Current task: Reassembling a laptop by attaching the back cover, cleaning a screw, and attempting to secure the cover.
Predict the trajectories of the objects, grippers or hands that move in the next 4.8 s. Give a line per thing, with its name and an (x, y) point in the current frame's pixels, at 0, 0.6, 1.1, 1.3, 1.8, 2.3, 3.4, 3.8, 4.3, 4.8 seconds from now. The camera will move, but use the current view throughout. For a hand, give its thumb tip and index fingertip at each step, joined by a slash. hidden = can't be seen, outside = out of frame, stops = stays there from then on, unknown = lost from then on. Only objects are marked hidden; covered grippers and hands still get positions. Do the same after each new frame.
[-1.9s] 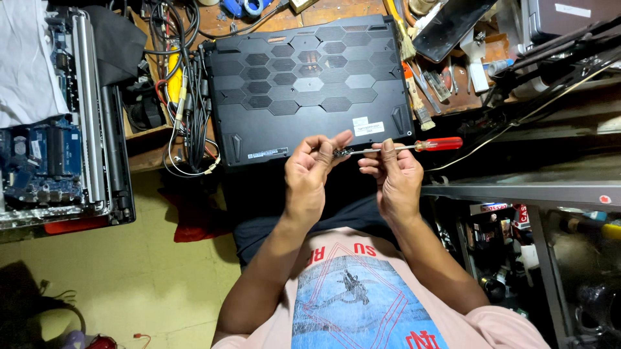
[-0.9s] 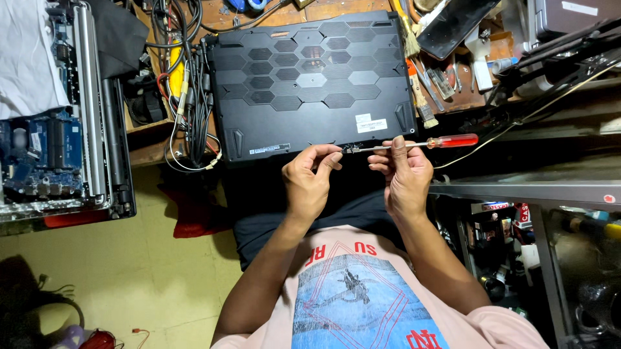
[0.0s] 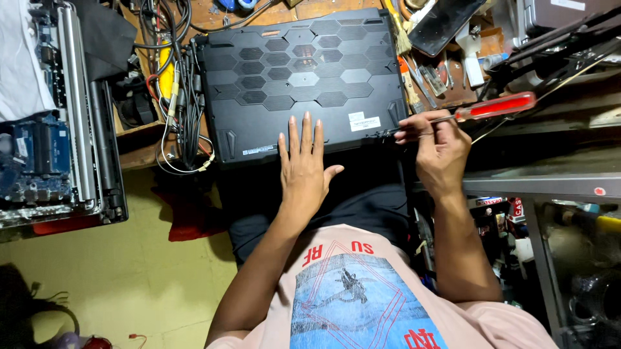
red-handled screwdriver: (460, 115) (409, 111) (418, 114) (410, 112) (411, 109) (413, 107) (408, 109) (406, 113) (403, 108) (400, 110)
left hand: (340, 166)/(319, 122) (335, 172)/(320, 124) (334, 171)/(319, 124) (334, 171)/(319, 124) (333, 170)/(319, 124) (333, 170)/(320, 124) (335, 172)/(319, 123) (334, 172)/(318, 124) (334, 170)/(319, 122) (390, 124)/(405, 123)
right hand: (420, 112)/(408, 124) (378, 122)/(385, 126) (374, 116)/(383, 113) (373, 124)/(383, 139) (377, 121)/(389, 130) (386, 114)/(389, 87) (393, 104)/(442, 94) (385, 114)/(441, 92) (399, 104)/(431, 86) (394, 106)/(421, 82)

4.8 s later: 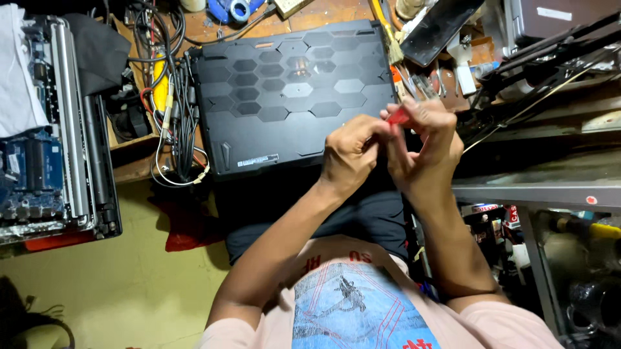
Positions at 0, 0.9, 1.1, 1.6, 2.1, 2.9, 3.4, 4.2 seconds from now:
red-handled screwdriver: (392, 121) (396, 113) (410, 122) (395, 129) (389, 130) (392, 136) (399, 146) (390, 155)
left hand: (383, 133)/(398, 133) (376, 139)/(381, 124) (349, 159)/(358, 143) (330, 174)/(321, 146) (322, 170)/(312, 147) (317, 162)/(308, 146) (287, 139)/(289, 146) (282, 147)/(287, 148)
right hand: (386, 118)/(411, 95) (381, 104)/(421, 84) (434, 102)/(476, 91) (376, 132)/(384, 128) (371, 133)/(381, 129) (368, 138)/(379, 135) (373, 141)/(388, 141) (356, 147)/(375, 151)

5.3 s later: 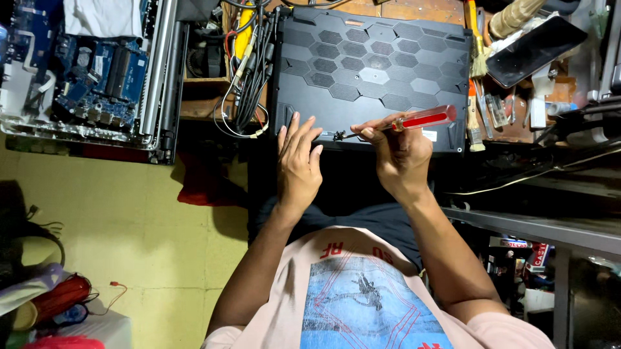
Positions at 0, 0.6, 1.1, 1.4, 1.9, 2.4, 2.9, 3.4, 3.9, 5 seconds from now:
red-handled screwdriver: (398, 124) (380, 129) (406, 124) (442, 122) (457, 129) (440, 128) (402, 128) (364, 119) (352, 111) (359, 111)
left hand: (322, 146)/(322, 130) (337, 145)/(330, 130) (349, 148)/(336, 129) (344, 139)/(341, 138) (346, 143)/(347, 142) (349, 149)/(342, 128) (333, 156)/(326, 131) (353, 148)/(339, 124) (320, 142)/(335, 135) (328, 140)/(351, 131)
right hand: (365, 126)/(376, 127) (349, 128)/(365, 134) (370, 125)/(387, 127) (402, 121)/(421, 123) (415, 125)/(433, 128) (393, 128)/(412, 130) (366, 127)/(377, 128) (345, 128)/(348, 124) (348, 123)/(348, 70) (363, 113)/(354, 99)

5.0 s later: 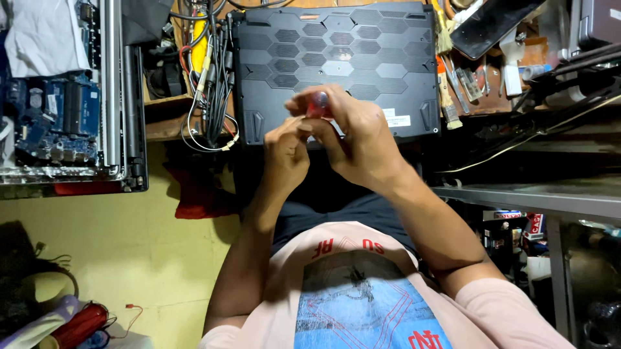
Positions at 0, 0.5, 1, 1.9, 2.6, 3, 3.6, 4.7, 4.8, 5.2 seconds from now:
red-handled screwdriver: (314, 111) (304, 111) (310, 113) (415, 113) (435, 123) (435, 127) (480, 138) (537, 135) (532, 133) (527, 130)
left hand: (295, 142)/(315, 130) (298, 139)/(313, 129) (313, 134)/(322, 135) (332, 149)/(329, 134) (344, 148)/(352, 138) (348, 151)/(352, 146) (359, 144)/(360, 143) (389, 164)/(390, 120) stops
right hand: (310, 115)/(300, 103) (307, 116)/(305, 103) (295, 117)/(312, 108) (388, 118)/(389, 107) (393, 129)/(393, 127) (397, 132)/(396, 130) (432, 137)/(433, 136) (479, 127)/(479, 130) (476, 126)/(477, 128) (473, 123)/(474, 127)

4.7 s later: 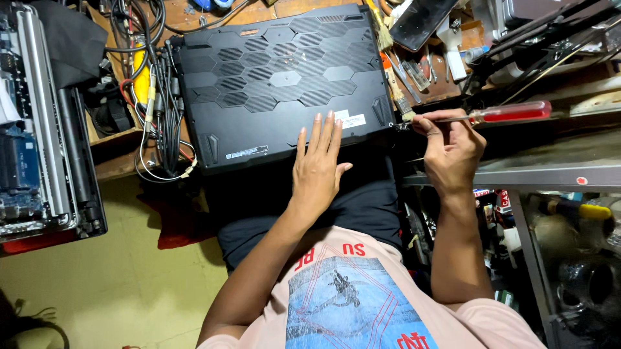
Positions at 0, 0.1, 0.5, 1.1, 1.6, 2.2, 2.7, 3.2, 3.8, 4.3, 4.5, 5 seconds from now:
red-handled screwdriver: (475, 116) (471, 115) (465, 112) (447, 111) (448, 97) (438, 105) (436, 107) (439, 108) (456, 96) (422, 127) (413, 133) (386, 138)
left hand: (350, 164)/(341, 121) (349, 164)/(340, 122) (349, 167)/(340, 121) (348, 168)/(339, 123) (347, 168)/(339, 122) (347, 168)/(339, 122) (346, 169)/(338, 124) (346, 168)/(338, 123) (353, 165)/(335, 124) (337, 168)/(329, 147) (332, 166)/(330, 158) (272, 160)/(271, 162)
right hand: (422, 116)/(424, 119) (420, 115)/(421, 117) (417, 113)/(419, 116) (404, 115)/(417, 118) (399, 105)/(412, 109) (408, 105)/(406, 95) (401, 107)/(398, 106) (400, 113)/(402, 113) (406, 104)/(414, 104) (375, 135)/(377, 136) (362, 143)/(367, 145) (347, 141)/(352, 142)

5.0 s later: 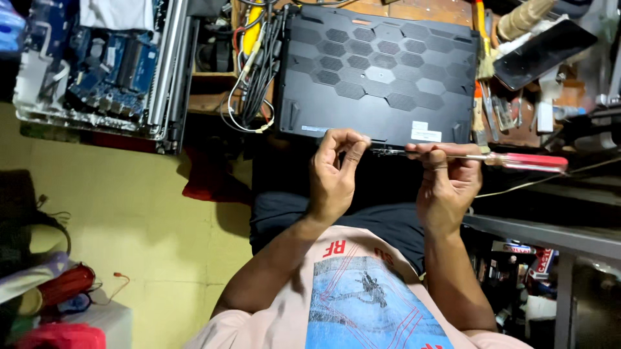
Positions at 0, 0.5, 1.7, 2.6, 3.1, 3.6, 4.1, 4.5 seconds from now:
red-handled screwdriver: (477, 157) (448, 144) (379, 129) (362, 99) (328, 87) (303, 98) (271, 98) (275, 103)
left hand: (361, 141)/(360, 143) (336, 152)/(340, 154) (302, 157)/(305, 156) (272, 141)/(280, 130) (274, 148)/(277, 138) (272, 141)/(268, 130) (264, 133)/(278, 124) (274, 112)/(288, 121)
right hand: (436, 148)/(439, 151) (401, 143)/(404, 146) (323, 148)/(327, 145) (311, 118)/(312, 117) (291, 105)/(293, 105) (276, 116)/(284, 116) (248, 125)/(234, 63) (244, 108)/(248, 75)

